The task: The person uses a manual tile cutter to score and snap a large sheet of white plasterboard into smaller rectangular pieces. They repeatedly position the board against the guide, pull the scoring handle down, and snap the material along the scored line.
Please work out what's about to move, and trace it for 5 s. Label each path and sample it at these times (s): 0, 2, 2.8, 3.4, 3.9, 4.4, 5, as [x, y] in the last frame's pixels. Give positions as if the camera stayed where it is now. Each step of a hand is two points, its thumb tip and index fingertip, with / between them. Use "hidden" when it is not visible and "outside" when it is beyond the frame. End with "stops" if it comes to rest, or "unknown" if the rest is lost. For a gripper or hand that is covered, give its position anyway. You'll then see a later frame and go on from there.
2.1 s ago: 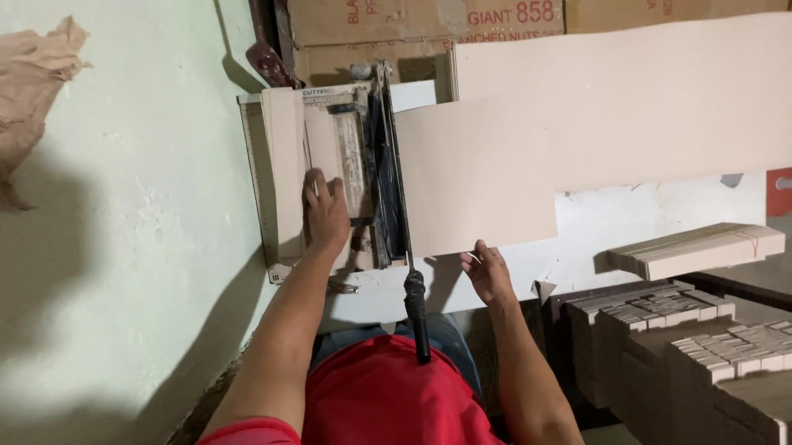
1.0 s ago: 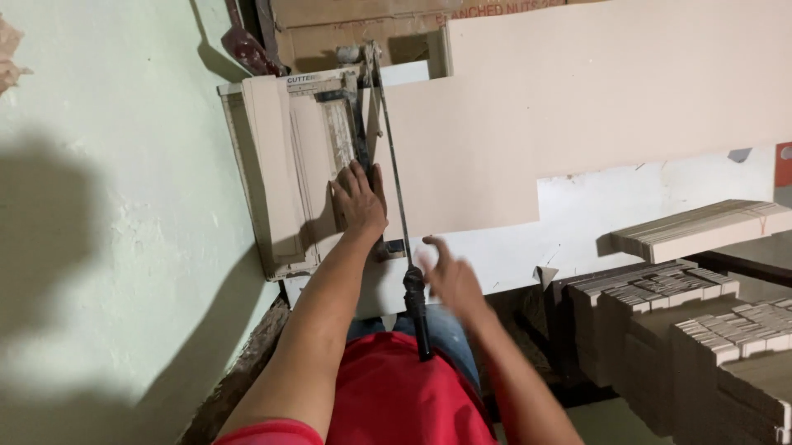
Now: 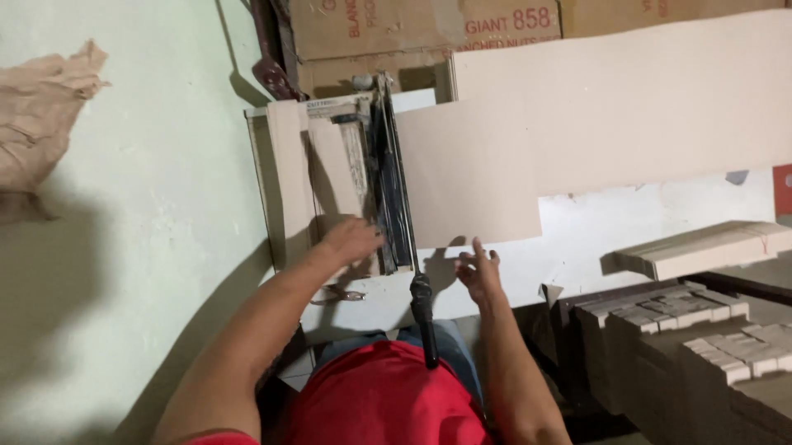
beige cardboard sheet: [468, 173] [468, 173] [444, 174] [448, 169] [448, 169] [447, 174] [437, 192]
left hand: [375, 247]/[379, 241] [370, 239]/[371, 236] [408, 243]/[382, 184] [392, 233]/[384, 185] [397, 229]/[394, 187] [368, 250]/[369, 247] [377, 222]/[374, 197]
right hand: [477, 237]/[488, 249] [472, 235]/[478, 246] [438, 243]/[437, 259] [414, 305]/[423, 269] [405, 311]/[433, 269] [487, 224]/[515, 208] [482, 240]/[488, 221]

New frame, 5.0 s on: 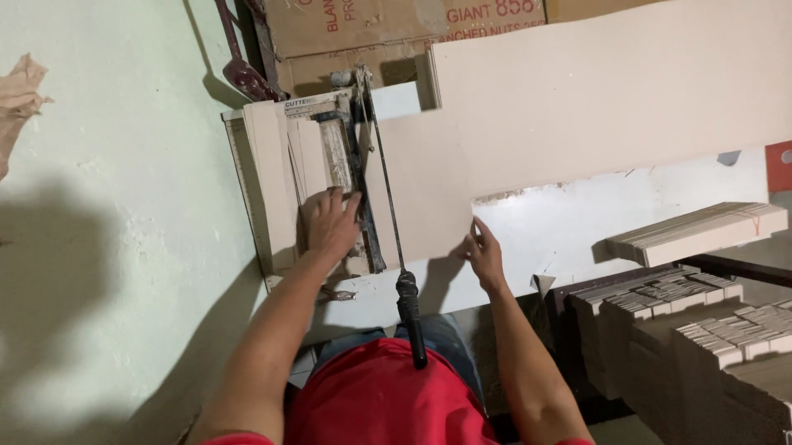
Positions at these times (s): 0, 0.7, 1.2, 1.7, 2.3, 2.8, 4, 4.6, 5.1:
beige cardboard sheet: [421, 188] [416, 167] [421, 163] [421, 163] [407, 180] [403, 176] [409, 175] [409, 178] [440, 181]
left hand: [360, 221]/[356, 196] [381, 228]/[368, 180] [383, 228]/[373, 178] [364, 252]/[366, 250] [366, 224]/[364, 195] [378, 228]/[361, 194] [368, 195]/[374, 199] [345, 243]/[343, 239] [338, 215]/[321, 184]
right hand: [467, 234]/[474, 215] [394, 289]/[426, 243] [395, 306]/[413, 268] [455, 229]/[483, 207] [449, 234]/[453, 215] [434, 246]/[442, 222] [408, 267]/[414, 255] [426, 240]/[451, 211] [468, 238]/[469, 228]

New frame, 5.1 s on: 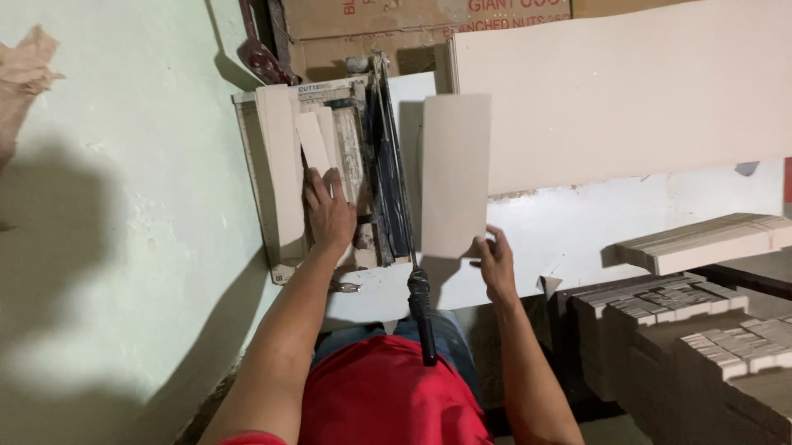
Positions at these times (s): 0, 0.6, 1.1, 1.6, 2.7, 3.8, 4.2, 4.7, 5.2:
beige cardboard sheet: [454, 176] [419, 181] [409, 162] [408, 162] [417, 165] [399, 164] [405, 166] [410, 166] [408, 159]
left hand: [350, 206]/[333, 173] [347, 200]/[331, 167] [396, 218]/[384, 168] [388, 220]/[381, 170] [355, 229]/[354, 223] [391, 221]/[378, 170] [386, 224]/[376, 176] [392, 220]/[387, 175] [365, 239]/[365, 235]
right hand: [480, 236]/[482, 225] [451, 230]/[452, 220] [442, 218]/[440, 207] [395, 310]/[425, 258] [415, 226]/[450, 188] [419, 206]/[420, 199] [397, 298]/[430, 243] [400, 300]/[428, 259] [413, 224]/[433, 214]

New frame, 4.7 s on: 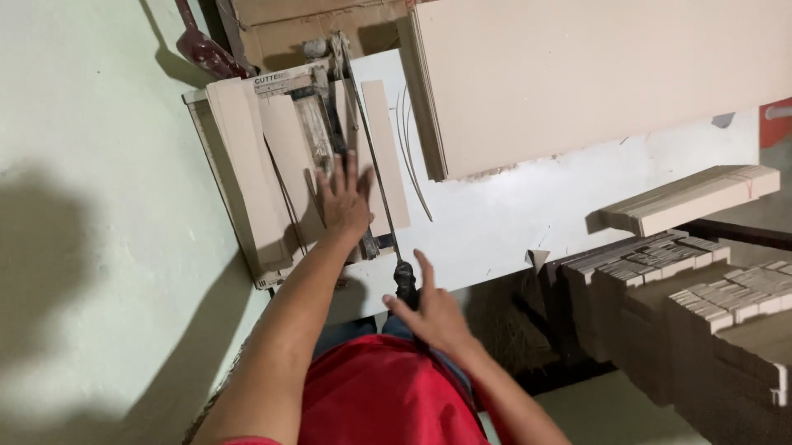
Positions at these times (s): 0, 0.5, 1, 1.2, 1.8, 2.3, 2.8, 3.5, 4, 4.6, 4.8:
beige cardboard sheet: [385, 155] [383, 146] [382, 147] [381, 148] [380, 168] [363, 156] [358, 157] [362, 160] [364, 161] [293, 183] [293, 176]
left hand: [372, 212]/[362, 166] [346, 235]/[346, 230] [319, 206]/[310, 173] [315, 206]/[308, 171] [326, 210]/[313, 177] [345, 207]/[335, 175] [352, 206]/[347, 172] [368, 213]/[353, 163] [376, 208]/[373, 168] [352, 243]/[354, 241] [323, 232]/[331, 218]
right hand: [387, 297]/[413, 250] [395, 213]/[414, 201] [399, 214]/[414, 198] [399, 213]/[414, 196] [396, 221]/[397, 213] [385, 200]/[384, 170] [381, 188]/[386, 196] [387, 297]/[405, 252] [381, 303]/[412, 252] [453, 289]/[465, 264] [459, 289]/[472, 268]

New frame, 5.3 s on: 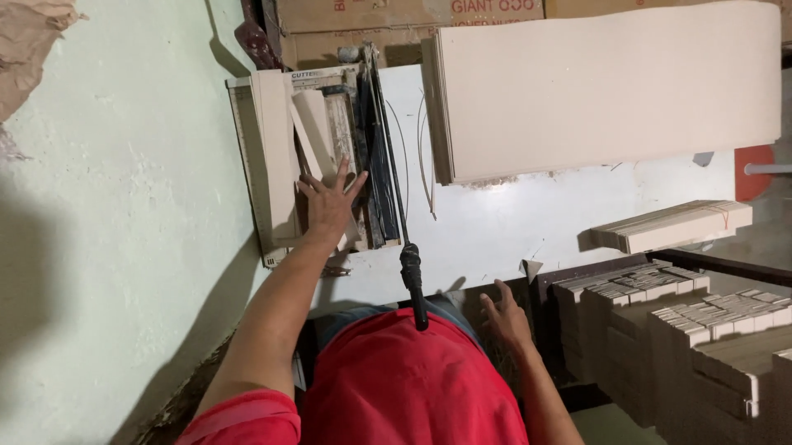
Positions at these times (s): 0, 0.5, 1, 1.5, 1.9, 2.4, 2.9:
left hand: [337, 205]/[362, 175] [355, 173]/[318, 137] [342, 172]/[318, 135] [295, 164]/[262, 155] [337, 157]/[294, 128] [476, 172]/[449, 150] [492, 158]/[469, 155]
right hand: [480, 297]/[495, 283] [476, 293]/[490, 281] [474, 301]/[486, 293] [483, 347]/[492, 338] [482, 351]/[491, 344] [548, 193]/[543, 189] [563, 172]/[557, 173]

